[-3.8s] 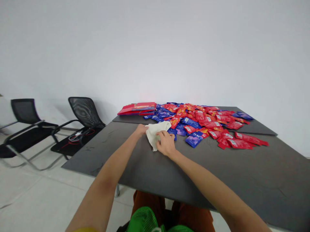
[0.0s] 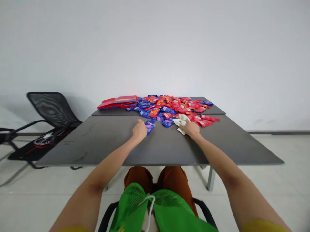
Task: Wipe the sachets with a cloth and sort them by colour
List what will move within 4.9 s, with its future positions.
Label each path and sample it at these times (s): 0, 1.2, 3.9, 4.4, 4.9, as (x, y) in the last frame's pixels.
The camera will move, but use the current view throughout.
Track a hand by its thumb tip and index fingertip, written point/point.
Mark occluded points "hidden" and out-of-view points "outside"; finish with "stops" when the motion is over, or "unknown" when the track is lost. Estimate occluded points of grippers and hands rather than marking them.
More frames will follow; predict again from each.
white cloth: (181, 122) (148, 128) (175, 115) stops
blue sachet: (150, 127) (145, 136) hidden hidden hidden
red cardboard box: (119, 101) (119, 101) (108, 111) (108, 121) (111, 128)
left hand: (144, 124)/(141, 123) (150, 138)/(141, 130) (89, 122)/(86, 127) (69, 133)/(72, 136) (71, 132)/(84, 130)
right hand: (179, 126)/(185, 123) (148, 131)/(149, 126) (133, 104)/(134, 105) (134, 103)/(129, 106) (142, 114)/(136, 115)

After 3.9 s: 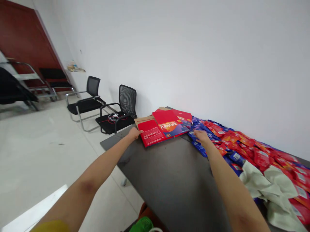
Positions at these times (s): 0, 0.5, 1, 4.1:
red cardboard box: (164, 126) (162, 140) (164, 154) (163, 143)
left hand: (145, 128)/(140, 132) (128, 137)/(129, 140) (131, 139)/(140, 142) (123, 127)/(138, 134)
right hand: (193, 130)/(193, 131) (196, 130)/(188, 132) (209, 160)/(197, 153) (195, 150)/(182, 148)

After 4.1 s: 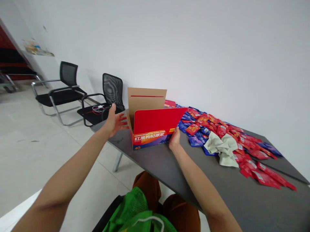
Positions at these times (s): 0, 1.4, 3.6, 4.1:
red cardboard box: (152, 122) (152, 116) (151, 115) (146, 114)
left hand: (116, 107)/(129, 115) (132, 116)/(134, 112) (124, 128)/(136, 117) (135, 123)/(136, 112)
right hand: (176, 125)/(167, 125) (175, 114)/(166, 117) (163, 118)/(170, 114) (163, 131)/(165, 117)

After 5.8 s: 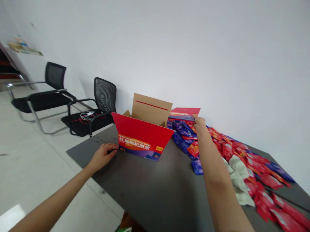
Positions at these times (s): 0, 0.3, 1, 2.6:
red cardboard box: (144, 130) (143, 128) (145, 123) (147, 115)
left hand: (117, 151)/(120, 149) (131, 151)/(123, 145) (139, 143)/(135, 146) (155, 160)/(166, 159)

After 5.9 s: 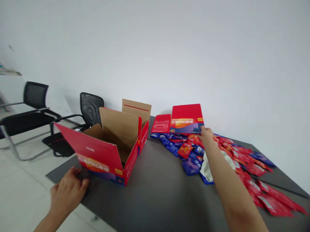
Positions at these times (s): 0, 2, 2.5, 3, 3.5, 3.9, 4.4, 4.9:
red cardboard box: hidden (213, 200) (218, 198) (228, 213) (228, 213) (228, 213) (228, 213) (226, 210)

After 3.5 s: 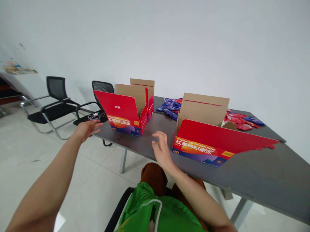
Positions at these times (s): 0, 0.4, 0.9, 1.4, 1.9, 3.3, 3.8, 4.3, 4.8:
red cardboard box: (203, 133) (203, 133) (203, 133) (204, 133) (202, 104) hidden hidden (151, 86) (150, 85)
left hand: (98, 122)/(101, 122) (102, 120)/(106, 118) unknown
right hand: (153, 143)/(153, 137) (151, 131)/(150, 127) unknown

